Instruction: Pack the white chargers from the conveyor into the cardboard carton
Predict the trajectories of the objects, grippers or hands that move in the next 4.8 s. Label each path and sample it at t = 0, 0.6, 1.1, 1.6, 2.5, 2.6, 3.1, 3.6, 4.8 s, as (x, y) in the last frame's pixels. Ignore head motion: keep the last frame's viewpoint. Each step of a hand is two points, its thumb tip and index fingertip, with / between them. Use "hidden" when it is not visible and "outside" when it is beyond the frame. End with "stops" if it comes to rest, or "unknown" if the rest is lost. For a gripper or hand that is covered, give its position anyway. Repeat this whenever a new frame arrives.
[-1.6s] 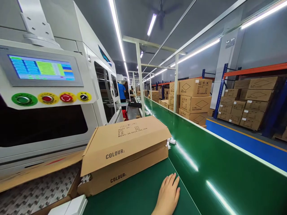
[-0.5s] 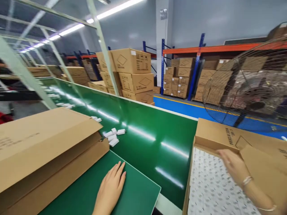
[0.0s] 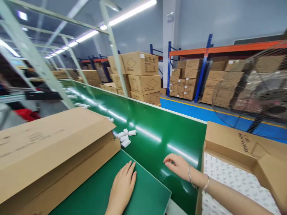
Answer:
white USB charger: (132, 133) (133, 132) (135, 130) (182, 166) hidden hidden hidden hidden hidden
white USB charger: (126, 131) (126, 131) (126, 131) (126, 131) (126, 131) (126, 131) (126, 131) (136, 134) (193, 164)
white USB charger: (120, 135) (120, 135) (120, 135) (120, 135) (120, 135) (120, 135) (120, 135) (120, 135) (187, 168)
white USB charger: (126, 143) (126, 143) (126, 143) (126, 143) (126, 143) (126, 143) (126, 143) (126, 143) (145, 152)
left hand: (134, 172)/(134, 163) (131, 168)/(131, 158) (129, 166)/(131, 157) (130, 168)/(131, 161) (131, 170)/(131, 162) (130, 170)/(131, 162) (127, 168)/(132, 159) (126, 167)/(131, 158) (141, 157)/(142, 153)
right hand: (166, 164)/(164, 164) (137, 135)/(138, 129) (140, 128)/(138, 129) (187, 154)/(183, 157) (237, 156)/(236, 157) (221, 151)/(221, 152) (141, 138)/(145, 137) (142, 135)/(143, 133) (188, 175)/(185, 163)

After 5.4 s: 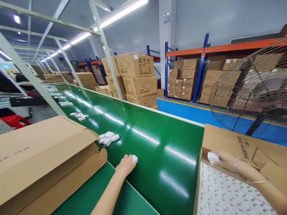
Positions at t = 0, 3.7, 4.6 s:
white USB charger: hidden (123, 135) (137, 145)
right hand: (214, 163)/(210, 157) (125, 138)/(126, 133) (138, 150)/(135, 145)

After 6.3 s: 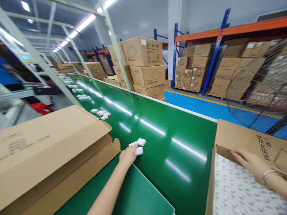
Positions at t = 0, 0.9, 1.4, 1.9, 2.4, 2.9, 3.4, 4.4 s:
white USB charger: (142, 142) (151, 145) (168, 161) (168, 165) (167, 171) (190, 174) outside (270, 171)
bunch of white USB chargers: (136, 149) (137, 148) (151, 162) (165, 170) (161, 172) (200, 203) outside hidden
left hand: (133, 156)/(136, 150) (134, 152)/(137, 147) (163, 161)/(163, 157) (159, 169)/(169, 150) (155, 177)/(159, 157) (146, 181)/(150, 172) (152, 186)/(154, 181) (153, 188)/(153, 182)
right hand: (226, 152)/(225, 153) (151, 149)/(152, 144) (167, 168)/(166, 161) unknown

